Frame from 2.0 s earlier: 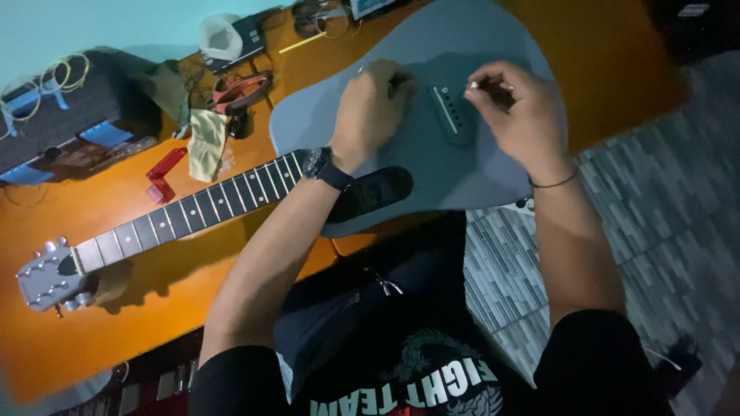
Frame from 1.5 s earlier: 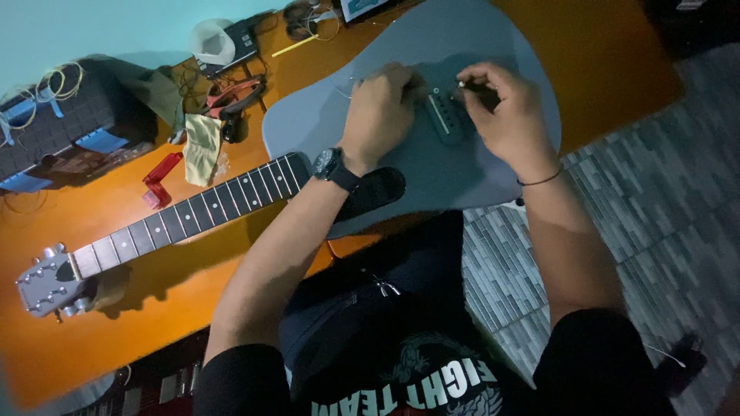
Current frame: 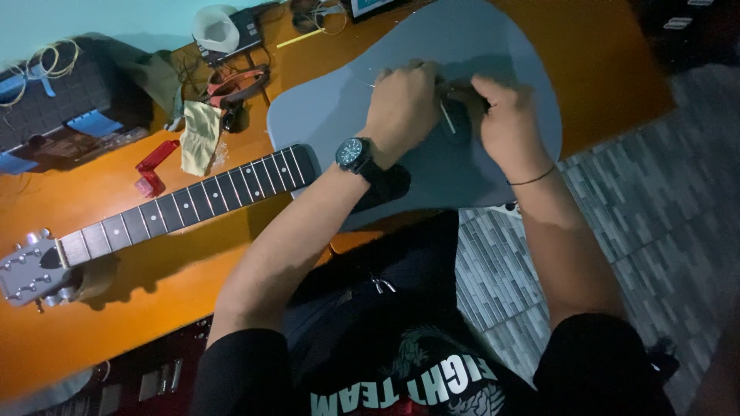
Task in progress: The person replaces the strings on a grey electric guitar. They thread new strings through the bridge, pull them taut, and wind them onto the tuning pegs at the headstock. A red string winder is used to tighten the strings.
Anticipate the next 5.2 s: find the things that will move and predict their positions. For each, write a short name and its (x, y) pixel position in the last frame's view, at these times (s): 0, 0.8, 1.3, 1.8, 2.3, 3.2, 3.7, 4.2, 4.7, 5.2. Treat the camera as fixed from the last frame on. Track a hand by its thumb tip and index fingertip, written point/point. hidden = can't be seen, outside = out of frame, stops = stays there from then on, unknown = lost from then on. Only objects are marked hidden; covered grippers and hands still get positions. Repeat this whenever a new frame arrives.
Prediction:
thin metal guitar string: (387, 73) (405, 63) (433, 50) (430, 48) (423, 57) (445, 59) (310, 104) (40, 215) (11, 270) (23, 260)
left hand: (435, 89)/(435, 89) (442, 87)/(448, 70) (438, 83)/(442, 73) (426, 82)/(435, 65) (431, 90)/(438, 75) (436, 42)/(441, 36) (185, 65)/(195, 66) outside outside (7, 260)/(5, 270)
right hand: (468, 95)/(464, 98) (466, 100)/(454, 89) (474, 97)/(453, 92) (475, 131)/(479, 111) (477, 133)/(480, 132) (472, 117)/(454, 111) (389, 115)/(384, 112) (111, 194)/(114, 189) (32, 262)/(41, 259) (48, 256)/(40, 257)

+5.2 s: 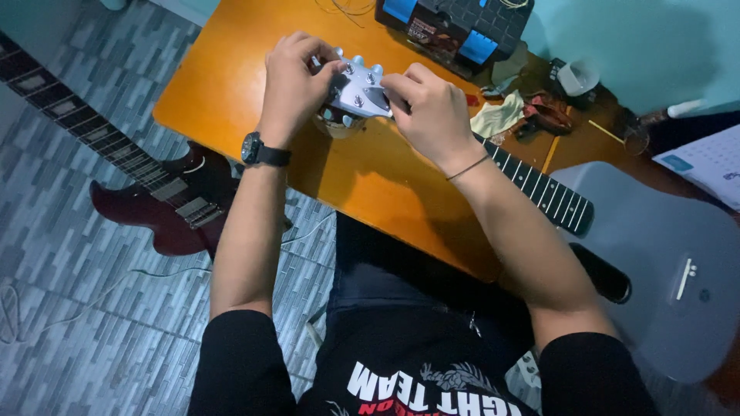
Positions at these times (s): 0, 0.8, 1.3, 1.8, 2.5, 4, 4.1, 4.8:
thin metal guitar string: (364, 75) (352, 81) (355, 100) (356, 112) (361, 120) (354, 64) stops
left hand: (346, 61)/(336, 65) (353, 81)/(347, 80) (351, 94)/(351, 103) (356, 121)/(353, 134) (357, 119)/(357, 134) (344, 67)/(349, 65) stops
right hand: (389, 94)/(385, 89) (352, 83)/(354, 87) (357, 107)/(365, 107) (361, 119)/(364, 124) (373, 123)/(366, 128) (374, 68)/(363, 79) (372, 66)/(362, 77) (359, 61)/(361, 68)

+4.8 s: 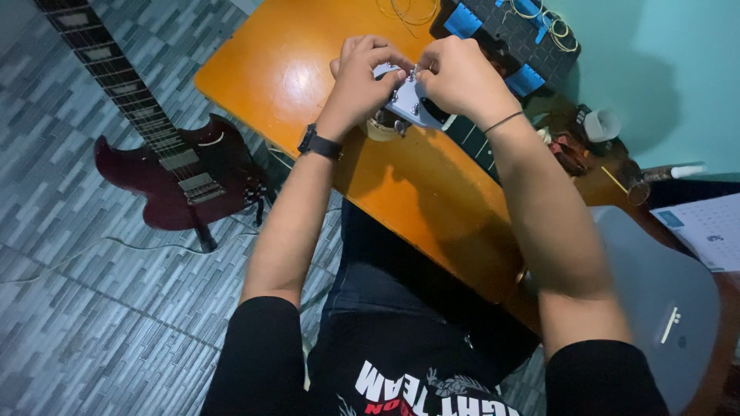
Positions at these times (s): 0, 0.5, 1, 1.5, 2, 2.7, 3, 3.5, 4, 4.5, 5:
left hand: (403, 72)/(410, 72) (407, 70)/(413, 66) (398, 56)/(397, 67) (387, 62)/(401, 57) (395, 58)/(403, 53) (408, 64)/(404, 68) (412, 61)/(405, 70) (409, 60)/(406, 68) (410, 60)/(406, 66) (402, 59)/(397, 64) (396, 55)/(392, 61)
right hand: (421, 71)/(419, 77) (414, 69)/(419, 79) (411, 80)/(419, 61) (426, 98)/(428, 91) (406, 63)/(411, 65) (410, 49)/(412, 50) (429, 60)/(440, 56) (420, 111)/(435, 99) (431, 96)/(442, 92) (420, 89)/(418, 92) (415, 76)/(417, 76)

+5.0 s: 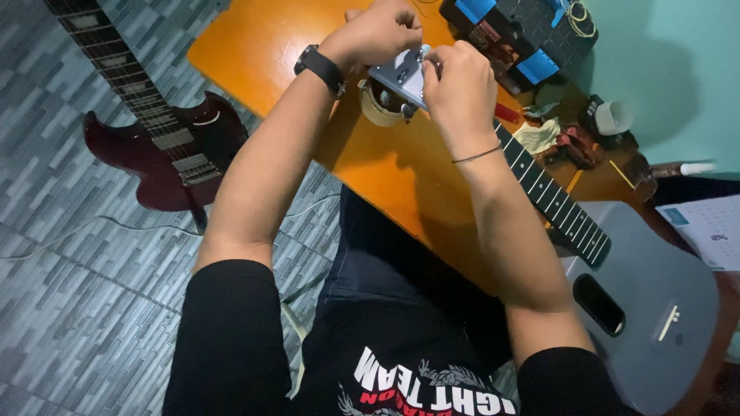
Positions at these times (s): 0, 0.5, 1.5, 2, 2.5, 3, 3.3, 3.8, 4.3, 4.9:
red string winder: (506, 114) (506, 114) (506, 114) hidden hidden hidden hidden (490, 111) (501, 60) (454, 42)
thin metal guitar string: (422, 53) (420, 52) (424, 54) (441, 77) (449, 81) (451, 78) (445, 75) (460, 79) stops
left hand: (408, 35)/(404, 41) (403, 34)/(401, 37) (403, 33)/(409, 40) (414, 27)/(413, 40) (421, 23)/(420, 35) (419, 17)/(415, 33) (426, 15)/(423, 32) (435, 32)/(434, 35) (427, 51)/(424, 31) (411, 54)/(425, 44)
right hand: (428, 59)/(430, 59) (429, 55)/(437, 58) (429, 57)/(434, 59) (461, 86)/(459, 63) (488, 112)/(479, 104) (489, 109)/(479, 101) (488, 69)/(482, 57) (490, 112)/(490, 83) (502, 70)/(496, 55) (445, 29)/(442, 42)

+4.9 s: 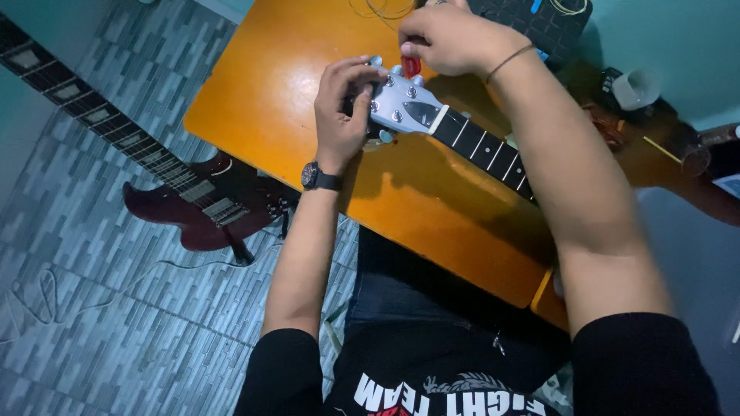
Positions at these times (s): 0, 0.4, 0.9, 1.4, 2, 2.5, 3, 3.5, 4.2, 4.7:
left hand: (366, 86)/(376, 73) (365, 91)/(377, 75) (361, 92)/(376, 74) (375, 88)/(381, 65) (382, 63)/(378, 58) (379, 63)/(378, 62) (377, 63)/(376, 63) (376, 63)/(375, 63) (374, 63)/(376, 63) (366, 66)/(373, 63)
right hand: (406, 47)/(408, 58) (385, 52)/(389, 48) (403, 57)/(389, 49) (424, 72)/(409, 63) (426, 71)/(404, 66) (403, 47)/(388, 41) (409, 56)/(394, 54) (440, 63)/(420, 63) (435, 68)/(418, 68) (447, 49)/(410, 50)

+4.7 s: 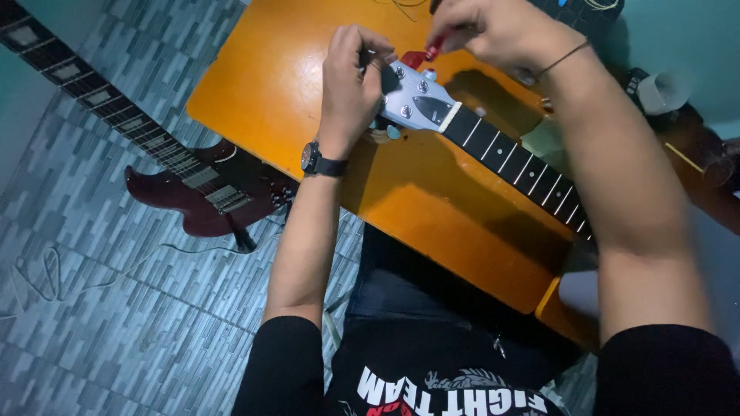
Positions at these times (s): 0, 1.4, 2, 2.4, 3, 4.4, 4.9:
red string winder: (424, 54) (427, 60) (428, 59) (414, 44) (411, 45) (425, 56) (413, 41)
right hand: (465, 41)/(425, 41) (455, 45)/(429, 49) (465, 52)/(430, 49) (447, 38)/(411, 27) (441, 35)/(407, 25) (469, 44)/(428, 42) (446, 32)/(411, 24)

